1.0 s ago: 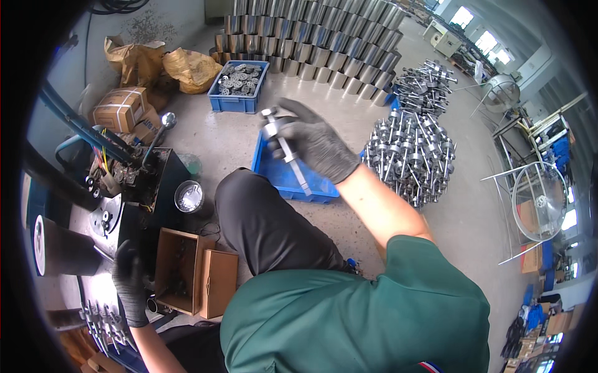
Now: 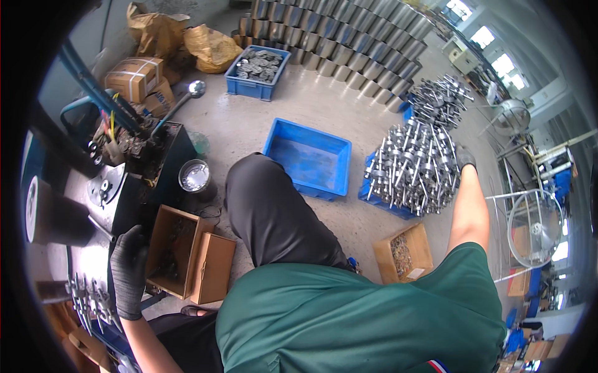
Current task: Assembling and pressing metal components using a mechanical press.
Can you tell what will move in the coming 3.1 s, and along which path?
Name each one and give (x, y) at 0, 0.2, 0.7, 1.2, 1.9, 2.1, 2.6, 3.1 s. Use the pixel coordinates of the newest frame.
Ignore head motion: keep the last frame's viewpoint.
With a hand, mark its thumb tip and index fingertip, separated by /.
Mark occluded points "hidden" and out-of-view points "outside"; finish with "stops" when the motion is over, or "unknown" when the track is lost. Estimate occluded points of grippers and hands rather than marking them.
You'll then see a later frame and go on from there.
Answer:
metal rotor with shaft: (104, 306) (104, 306) (104, 306) (104, 306) (116, 321) (115, 304) (111, 318) (77, 331)
left hand: (142, 247)/(140, 228) (145, 256)/(141, 233) (149, 256)/(140, 232) (125, 254)/(122, 243) (97, 282)/(102, 276) (104, 274)/(106, 269) (99, 294)/(101, 288) (85, 293)/(83, 288)
right hand: (458, 143)/(462, 147) (455, 147)/(456, 148) (471, 130)/(471, 125) (227, 117)/(215, 123) (171, 220)/(167, 222) (187, 211)/(184, 211) (187, 203)/(185, 202) (149, 203)/(145, 201)

